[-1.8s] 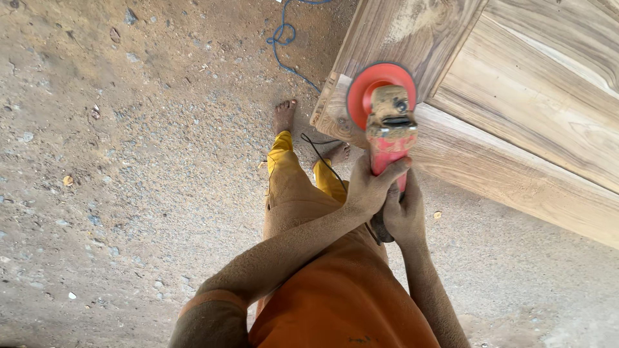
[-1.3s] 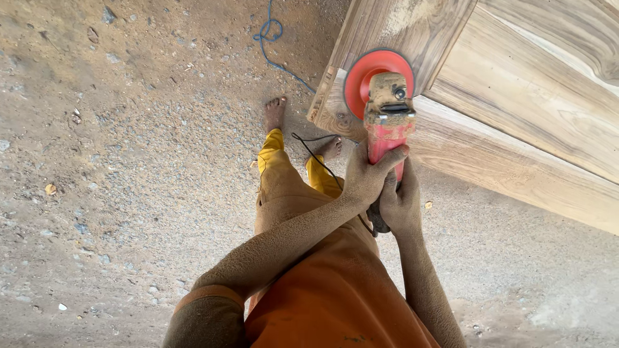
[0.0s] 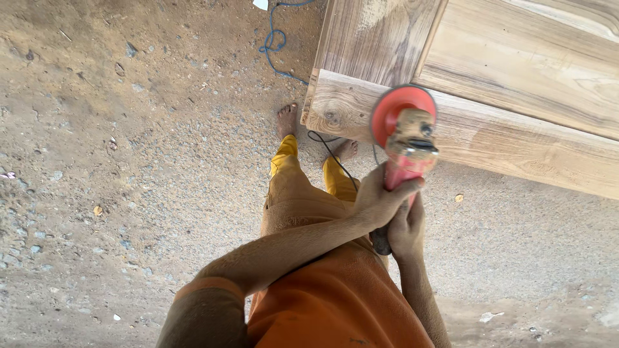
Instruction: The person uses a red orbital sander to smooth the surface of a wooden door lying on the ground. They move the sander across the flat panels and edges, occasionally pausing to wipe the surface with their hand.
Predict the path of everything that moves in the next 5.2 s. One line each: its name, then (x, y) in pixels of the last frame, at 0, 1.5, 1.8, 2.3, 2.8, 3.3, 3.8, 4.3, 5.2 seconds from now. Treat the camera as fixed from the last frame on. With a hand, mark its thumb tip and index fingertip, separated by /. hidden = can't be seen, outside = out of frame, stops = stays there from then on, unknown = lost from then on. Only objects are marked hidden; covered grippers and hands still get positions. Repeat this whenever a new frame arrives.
red electric disc sander: (408, 160) (378, 164) (363, 148) (392, 163) (371, 165) (387, 170) (482, 176) (508, 209) (366, 179)
left hand: (418, 186)/(410, 174) (390, 187)/(386, 175) (377, 169)/(376, 159) (404, 187)/(396, 177) (381, 184)/(375, 173) (396, 190)/(391, 179) (497, 203)/(480, 194) (522, 233)/(492, 221) (377, 201)/(375, 186)
right hand: (407, 195)/(398, 183) (382, 199)/(377, 185) (369, 183)/(368, 172) (399, 194)/(389, 183) (373, 196)/(369, 181) (387, 200)/(383, 185) (480, 207)/(465, 197) (503, 237)/(485, 220) (368, 211)/(370, 192)

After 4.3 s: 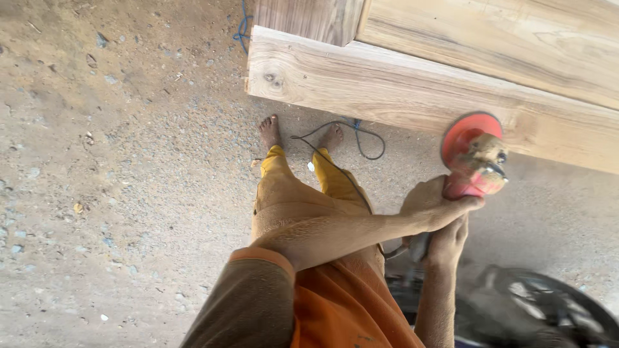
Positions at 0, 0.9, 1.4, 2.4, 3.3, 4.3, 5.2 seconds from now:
red electric disc sander: (472, 179) (312, 146) (335, 153) (537, 192) (395, 101) (492, 159) (288, 101)
left hand: (484, 202)/(458, 194) (319, 167)/(323, 155) (342, 174)/(342, 164) (552, 218)/(515, 212) (410, 122)/(399, 121) (504, 180)/(492, 173) (304, 120)/(307, 112)
right hand: (465, 208)/(450, 193) (314, 180)/(319, 161) (336, 188)/(339, 171) (533, 218)/(497, 208) (401, 138)/(382, 130) (490, 191)/(471, 185) (306, 142)/(311, 111)

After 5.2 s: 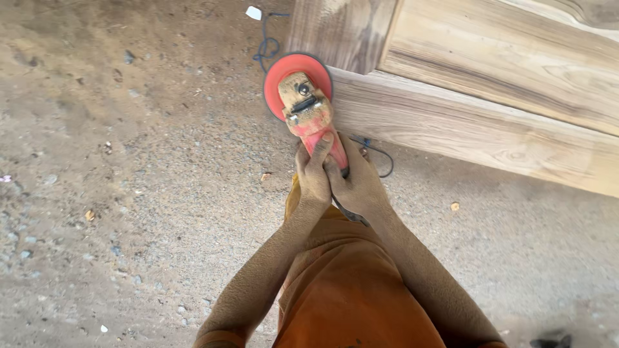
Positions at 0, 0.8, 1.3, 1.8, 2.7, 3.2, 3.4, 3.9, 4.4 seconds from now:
red electric disc sander: (311, 122) (555, 197) (479, 125) (316, 116) (367, 142) (549, 189) (614, 212) (617, 234) (594, 232)
left hand: (326, 140)/(328, 132) (575, 224)/(545, 221) (496, 150)/(471, 149) (330, 133)/(333, 127) (380, 158)/(383, 154) (563, 211)/(538, 208) outside/(585, 236) (516, 189)/(519, 154) (352, 115)/(352, 70)
right hand: (327, 160)/(333, 131) (554, 226)/(521, 215) (482, 160)/(459, 153) (331, 152)/(335, 132) (376, 178)/(385, 154) (549, 217)/(523, 210) (613, 241)/(576, 227) (618, 258)/(585, 229) (596, 266)/(557, 224)

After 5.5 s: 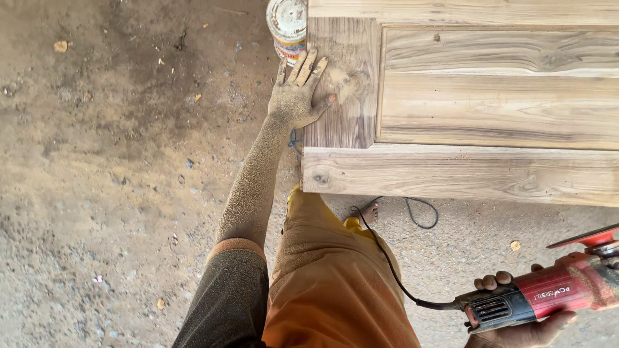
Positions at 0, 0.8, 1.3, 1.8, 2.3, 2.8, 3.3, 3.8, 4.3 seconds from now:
red electric disc sander: (569, 285) (336, 247) (274, 166) (319, 15) (327, 43) outside (336, 60) (332, 116) (315, 179)
left hand: (335, 97)/(323, 57) (202, 108)/(201, 99) (235, 139)/(250, 150) (300, 21)/(311, 38) (311, 36)/(317, 48) (317, 9)/(318, 23) (328, 51)/(335, 66) (318, 114)/(322, 122) (300, 181)/(302, 179)
right hand: (569, 321)/(528, 279) (316, 255)/(309, 235) (247, 154)/(260, 161) (284, 12)/(311, 25) (295, 34)/(309, 50) outside/(328, 14) (310, 51)/(320, 68) (306, 106)/(315, 118) (292, 170)/(297, 175)

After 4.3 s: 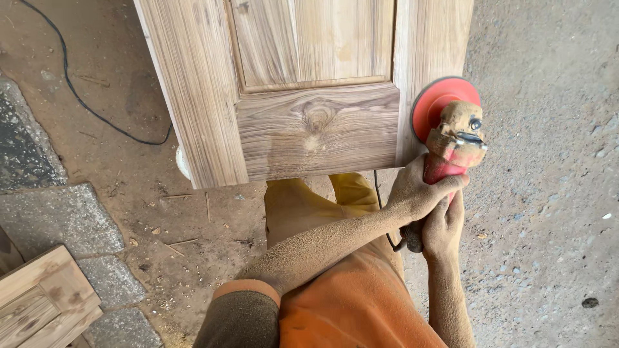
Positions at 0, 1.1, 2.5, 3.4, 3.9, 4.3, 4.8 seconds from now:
red electric disc sander: (451, 155) (265, 183) (261, 188) (433, 200) (285, 208) (282, 213) (408, 209)
left hand: (464, 179)/(446, 168) (283, 200)/(283, 181) (279, 206)/(280, 187) (443, 228)/(427, 214) (296, 229)/(296, 209) (294, 233)/(295, 211) (414, 238)/(406, 223)
right hand: (446, 188)/(440, 173) (271, 218)/(284, 182) (270, 227)/(280, 193) (429, 233)/(418, 219) (293, 245)/(301, 215) (286, 248)/(297, 222) (405, 242)/(399, 229)

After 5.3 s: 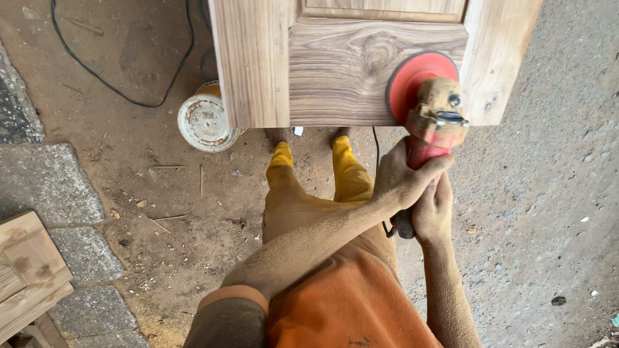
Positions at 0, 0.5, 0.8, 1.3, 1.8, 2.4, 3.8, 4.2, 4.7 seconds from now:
red electric disc sander: (433, 133) (293, 159) (385, 150) (492, 162) (320, 159) (377, 172) (343, 99) (303, 154) (427, 174)
left hand: (449, 158)/(429, 146) (313, 175)/(308, 157) (400, 172)/(391, 155) (508, 188)/(482, 176) (336, 181)/(334, 165) (391, 193)/(384, 172) (361, 124)/(353, 112) (322, 171)/(317, 151) (443, 194)/(432, 173)
right hand: (435, 168)/(421, 159) (308, 194)/(320, 157) (385, 186)/(387, 168) (487, 196)/(471, 182) (329, 201)/(336, 174) (377, 205)/(377, 190) (354, 145)/(351, 129) (319, 193)/(325, 154) (426, 206)/(426, 190)

